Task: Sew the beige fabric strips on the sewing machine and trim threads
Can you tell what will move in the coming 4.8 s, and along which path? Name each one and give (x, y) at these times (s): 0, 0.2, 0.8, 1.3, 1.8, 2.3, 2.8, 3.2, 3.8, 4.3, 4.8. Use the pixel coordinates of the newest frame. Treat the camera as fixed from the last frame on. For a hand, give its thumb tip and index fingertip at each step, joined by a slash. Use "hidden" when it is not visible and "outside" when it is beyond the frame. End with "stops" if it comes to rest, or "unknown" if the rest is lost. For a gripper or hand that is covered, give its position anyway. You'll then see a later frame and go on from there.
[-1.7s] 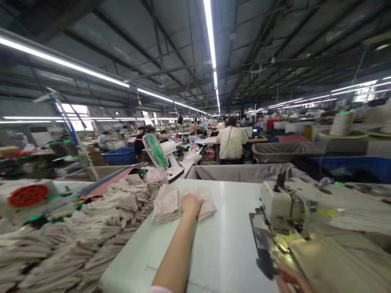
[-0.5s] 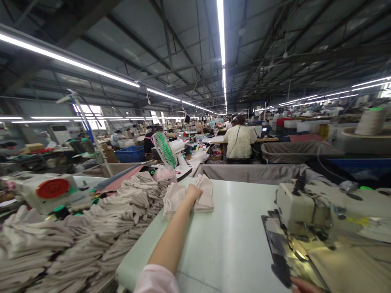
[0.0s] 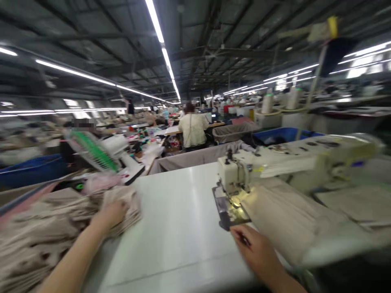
small stack of beige fabric pieces: (151, 195) (146, 196) (129, 199) stops
beige fabric strip: (278, 220) (278, 220) (278, 220) (277, 212) (278, 213) (260, 226) (240, 236) (238, 233) stops
thread snips: (243, 238) (276, 235) (307, 232) (309, 235) (316, 241) (293, 231) (287, 245) (274, 263) (274, 291) (269, 284) (267, 283)
right hand: (237, 239)/(231, 241) (270, 228)/(261, 226) (299, 229)/(306, 233) (303, 234)/(308, 237) (295, 232)/(300, 241) (269, 232)/(268, 231) (265, 241)/(267, 251) (260, 256)/(256, 256) (275, 279)/(262, 275) (270, 280)/(261, 275) (269, 277)/(261, 274)

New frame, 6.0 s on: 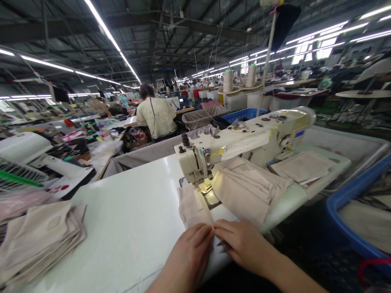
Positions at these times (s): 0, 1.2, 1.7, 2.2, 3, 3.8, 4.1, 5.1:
beige fabric strip: (195, 210) (187, 190) (182, 182) (179, 177) (150, 200) stops
beige fabric strip: (238, 198) (234, 194) (240, 202) (242, 195) (206, 245) (203, 231) (203, 231) (200, 226)
thread snips: (224, 245) (243, 193) (257, 198) (280, 200) (240, 230) (239, 253) (242, 269) (227, 260)
left hand: (210, 248)/(221, 236) (199, 211)/(207, 207) (196, 200)/(202, 198) (194, 195)/(200, 194) (183, 191)/(190, 208) (194, 195)/(195, 199) (193, 195)/(195, 199) (193, 189)/(192, 194)
right hand: (225, 243)/(216, 241) (247, 196)/(242, 193) (252, 197)/(249, 197) (263, 194)/(258, 191) (221, 239)/(212, 211) (230, 252)/(225, 248) (241, 257)/(229, 260) (230, 259)/(223, 255)

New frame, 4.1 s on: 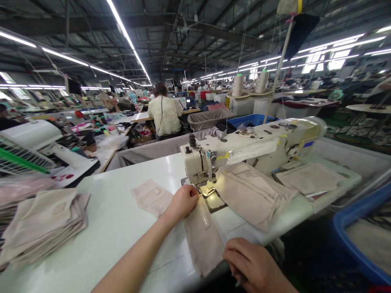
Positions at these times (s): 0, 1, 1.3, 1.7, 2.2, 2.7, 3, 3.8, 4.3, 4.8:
beige fabric strip: (152, 198) (152, 198) (148, 195) (139, 201) stops
beige fabric strip: (203, 234) (199, 230) (199, 227) (196, 215) (195, 211) (193, 204) (192, 199) (187, 187) (183, 180) (181, 178)
beige fabric strip: (243, 202) (243, 202) (243, 202) (243, 202) (243, 202) (236, 196) (236, 197) (257, 237) (248, 251) (238, 233)
thread snips: (239, 279) (225, 268) (226, 268) (231, 274) (225, 255) (249, 199) (247, 194) (282, 216) (270, 222) (260, 221)
left hand: (194, 196)/(196, 200) (194, 191)/(193, 195) (180, 188)/(180, 190) (196, 245)/(209, 235) (206, 258)/(221, 244) (204, 239)/(216, 228) (202, 229)/(214, 220) (198, 209)/(207, 205) (196, 200)/(202, 198) (196, 198)/(201, 196)
right hand: (240, 266)/(227, 268) (228, 267)/(221, 262) (228, 269)/(218, 261) (232, 271)/(215, 260) (228, 256)/(213, 250) (251, 200)/(246, 192) (248, 195)/(245, 191) (262, 205)/(263, 218) (248, 216)/(251, 222) (239, 219)/(239, 215)

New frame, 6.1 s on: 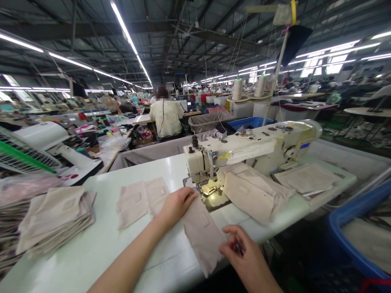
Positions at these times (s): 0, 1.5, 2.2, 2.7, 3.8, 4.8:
beige fabric strip: (203, 234) (202, 227) (199, 212) (197, 206) (191, 187) (183, 177)
beige fabric strip: (247, 198) (247, 198) (247, 198) (247, 198) (241, 185) (240, 194)
thread snips: (239, 247) (225, 265) (226, 267) (223, 250) (242, 203) (274, 206)
left hand: (195, 194)/(194, 198) (196, 191)/(195, 195) (208, 237)/(215, 220) (207, 247)/(220, 240) (199, 209)/(209, 207) (196, 195)/(202, 193)
right hand: (223, 245)/(222, 237) (227, 262)/(222, 256) (230, 264)/(217, 254) (227, 250)/(214, 241) (245, 203)/(236, 194) (260, 198)/(257, 199)

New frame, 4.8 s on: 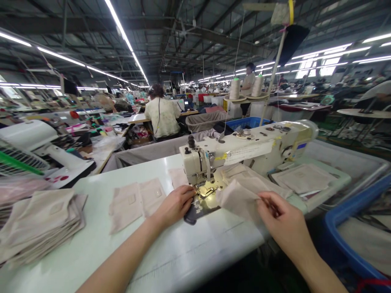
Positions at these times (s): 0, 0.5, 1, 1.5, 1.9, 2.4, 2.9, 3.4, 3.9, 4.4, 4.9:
beige fabric strip: (179, 179) (160, 189) (157, 194) stops
beige fabric strip: (238, 199) (221, 242) (215, 227) (200, 234) (200, 242) (201, 241) (206, 253) (207, 246) (208, 252) (228, 274) (227, 280)
thread snips: (272, 208) (250, 232) (246, 234) (251, 239) (252, 245) (236, 264) (240, 257) (241, 255) (271, 249) (251, 287) (251, 289)
left hand: (193, 198)/(199, 195) (176, 203)/(177, 203) (224, 271)/(236, 249) (190, 197)/(186, 202) (184, 193)/(184, 201) (197, 196)/(199, 202) (208, 207)/(208, 210) (201, 203)/(197, 206) (196, 207)/(193, 211) (226, 248)/(227, 245) (227, 251)/(228, 245)
right hand: (258, 201)/(255, 201) (233, 230)/(229, 226) (230, 227)/(229, 233) (230, 244)/(231, 245) (230, 247)/(227, 256) (229, 265)/(222, 261) (228, 255)/(225, 254) (226, 255)/(225, 246) (250, 239)/(252, 252) (239, 257)/(225, 271) (241, 258)/(233, 272)

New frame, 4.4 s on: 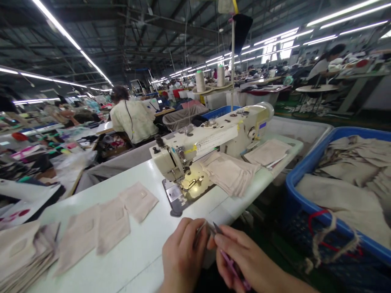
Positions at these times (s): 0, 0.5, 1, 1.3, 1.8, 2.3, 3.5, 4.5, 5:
beige fabric strip: (208, 248) (208, 253) (207, 252) (207, 255) (188, 245) (186, 235) (187, 225) (184, 222) (179, 208)
thread snips: (225, 251) (224, 252) (222, 247) (222, 232) (229, 230) (226, 236) (213, 246) (209, 246) (214, 246)
left hand: (204, 228)/(206, 226) (205, 230)/(206, 226) (209, 231)/(209, 225) (202, 221)/(203, 223) (179, 211)/(177, 213) (173, 197)/(175, 200) (176, 190)/(176, 195) (172, 189)/(173, 189) (192, 231)/(199, 218)
right hand: (212, 231)/(207, 247) (213, 232)/(212, 245) (214, 229)/(210, 246) (213, 234)/(216, 245) (216, 243)/(213, 231) (215, 238)/(218, 245) (215, 242)/(209, 244) (210, 243)/(206, 244) (214, 242)/(204, 242)

